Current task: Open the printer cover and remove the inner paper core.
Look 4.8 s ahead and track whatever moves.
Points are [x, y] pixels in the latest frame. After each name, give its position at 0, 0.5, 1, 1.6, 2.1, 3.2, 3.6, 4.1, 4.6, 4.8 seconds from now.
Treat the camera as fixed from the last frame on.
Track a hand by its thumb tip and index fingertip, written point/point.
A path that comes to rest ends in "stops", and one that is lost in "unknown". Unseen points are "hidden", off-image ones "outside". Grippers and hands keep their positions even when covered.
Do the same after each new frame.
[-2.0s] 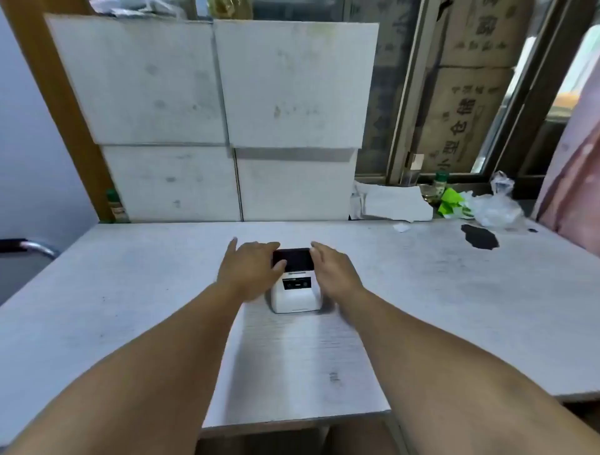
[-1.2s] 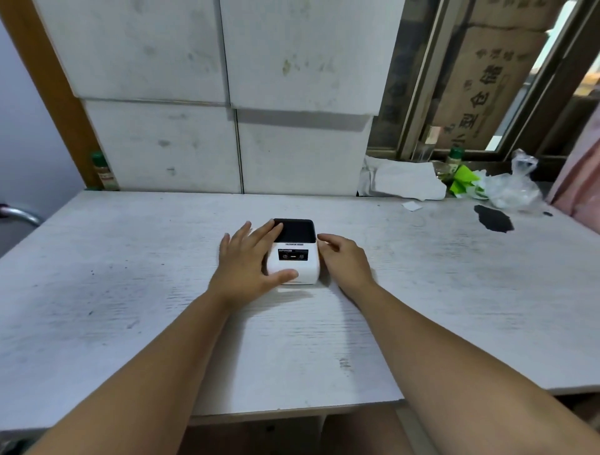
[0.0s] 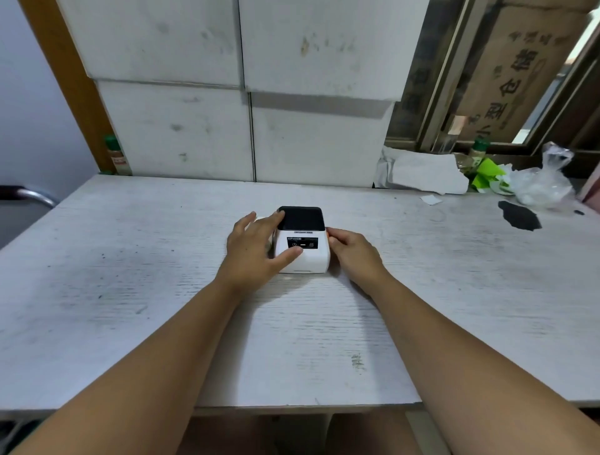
white label printer with black cover: [302, 240] [301, 240] [301, 240] [301, 240] [302, 240] [304, 240] [304, 238] [302, 227] [310, 241] [312, 246]
left hand: [301, 247]/[279, 209] [300, 249]/[277, 201] [302, 251]/[289, 229] [299, 246]/[288, 240] [301, 248]/[289, 236] [290, 241]/[281, 225] [291, 240]/[284, 213] [301, 233]/[291, 213] [292, 237]/[295, 245] [292, 241]/[297, 246]
right hand: [330, 236]/[314, 229] [324, 239]/[309, 227] [325, 239]/[312, 232] [326, 240]/[312, 235] [325, 241]/[311, 236] [321, 239]/[327, 216] [321, 238]/[320, 210] [317, 220]/[310, 200] [312, 227]/[297, 237] [311, 235]/[309, 245]

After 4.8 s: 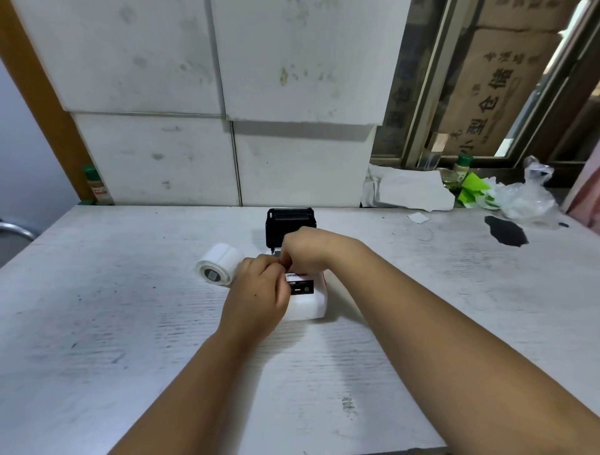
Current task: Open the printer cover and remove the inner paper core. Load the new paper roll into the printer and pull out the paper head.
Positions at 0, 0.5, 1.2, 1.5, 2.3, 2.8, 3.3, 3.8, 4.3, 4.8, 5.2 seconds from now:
white label printer with black cover: [298, 278] [301, 279] [300, 274] [299, 274] [296, 273] [286, 279] [287, 267] stops
white paper roll: [218, 265] [218, 265] [218, 265] [218, 265] [225, 263] [229, 262] [230, 240] [238, 240] [248, 240] [244, 245] [233, 245]
small white paper core tube: hidden hidden [314, 234] [341, 250] [361, 260] stops
left hand: [278, 274]/[284, 277] [280, 276]/[286, 273] [294, 277]/[294, 260] [298, 281]/[296, 269] [242, 262]/[235, 241] [232, 278]/[214, 251] [228, 234]/[243, 238] [233, 234]/[253, 243] [219, 234]/[242, 222] [240, 244]/[244, 233] [240, 247]/[246, 239]
right hand: [298, 264]/[296, 276] [298, 270]/[293, 275] [308, 235]/[315, 226] [335, 247]/[337, 245] [306, 239]/[303, 222] [271, 255]/[276, 261] [246, 257]/[252, 232] [240, 256]/[255, 223] [246, 252]/[261, 223] [246, 255]/[256, 226] [234, 257]/[244, 214]

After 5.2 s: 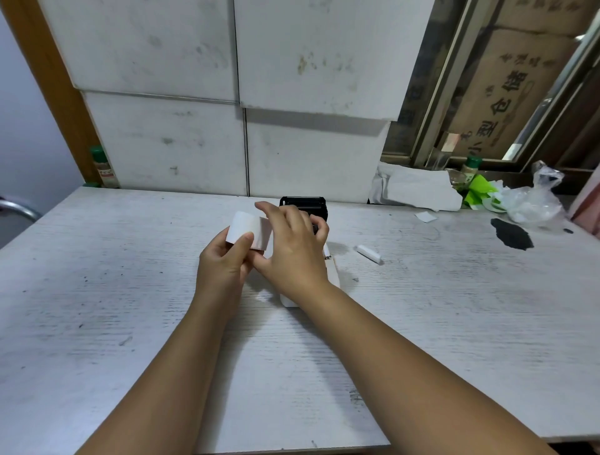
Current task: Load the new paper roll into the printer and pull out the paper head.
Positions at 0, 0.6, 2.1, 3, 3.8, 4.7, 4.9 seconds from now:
white label printer with black cover: [306, 253] [306, 253] [306, 253] [309, 269] [305, 270] [300, 271] [298, 270]
white paper roll: [248, 232] [256, 230] [303, 237] [301, 246] [296, 247] [295, 255] [293, 255]
left hand: [251, 235]/[257, 227] [265, 246]/[245, 218] [288, 257]/[296, 240] [286, 256]/[282, 247] [280, 257]/[276, 241] [275, 257]/[279, 254] [272, 258]/[277, 254]
right hand: [246, 245]/[257, 202] [255, 224]/[270, 213] [302, 241]/[304, 221] [300, 255]/[297, 229] [311, 244]/[300, 225] [307, 249]/[296, 237] [303, 248]/[295, 242]

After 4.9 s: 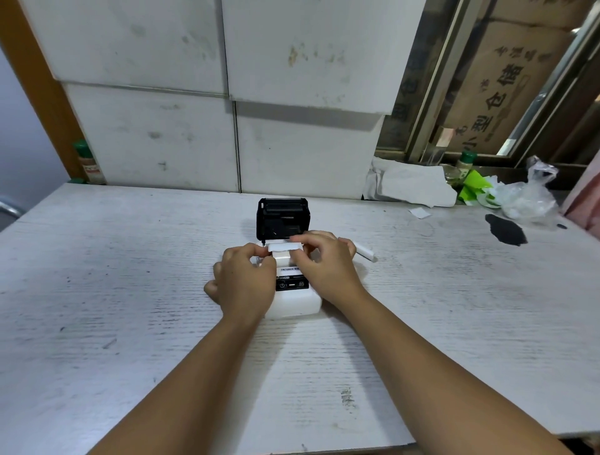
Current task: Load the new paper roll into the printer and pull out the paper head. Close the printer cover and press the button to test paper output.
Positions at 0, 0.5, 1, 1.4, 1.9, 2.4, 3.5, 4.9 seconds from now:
left hand: [262, 256]/[269, 252] [268, 249]/[273, 245] [266, 248]/[270, 240] [259, 247]/[270, 240] [276, 254]/[270, 232] [278, 245]/[288, 247] [275, 252]/[281, 248] [278, 246]/[280, 252]
right hand: [294, 245]/[287, 239] [283, 253]/[287, 245] [289, 254]/[286, 241] [286, 245]/[288, 242] [297, 247]/[287, 243] [299, 248]/[290, 238] [300, 226]/[285, 223] [297, 237]/[281, 241]

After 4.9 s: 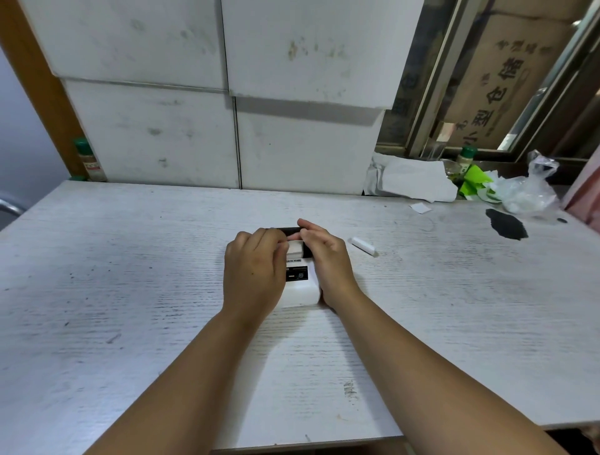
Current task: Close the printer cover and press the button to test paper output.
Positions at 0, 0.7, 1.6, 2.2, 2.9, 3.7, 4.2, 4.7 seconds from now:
left hand: [279, 240]/[282, 247] [282, 244]/[280, 257] [281, 259]/[281, 260] [290, 248]/[289, 254] [288, 250]/[291, 256] [285, 242]/[291, 242] [287, 245]/[288, 250] [278, 234]/[285, 230]
right hand: [299, 232]/[283, 236] [304, 237]/[296, 220] [302, 241]/[294, 222] [300, 241]/[294, 223] [302, 244]/[287, 227] [303, 243]/[289, 227] [308, 240]/[296, 222] [302, 244]/[292, 221]

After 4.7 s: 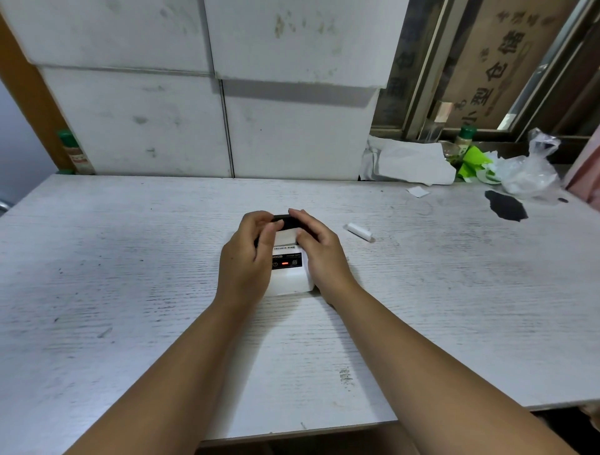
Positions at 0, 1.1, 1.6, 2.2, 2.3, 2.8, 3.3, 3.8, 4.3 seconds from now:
left hand: [270, 222]/[277, 218] [300, 251]/[271, 207] [276, 258]/[265, 211] [283, 255]/[263, 209] stops
right hand: [295, 232]/[284, 209] [304, 229]/[298, 215] [301, 242]/[290, 209] [301, 252]/[297, 212] [301, 255]/[299, 211] [301, 254]/[302, 211] [302, 252]/[311, 199] [304, 253]/[303, 211] [301, 254]/[298, 214]

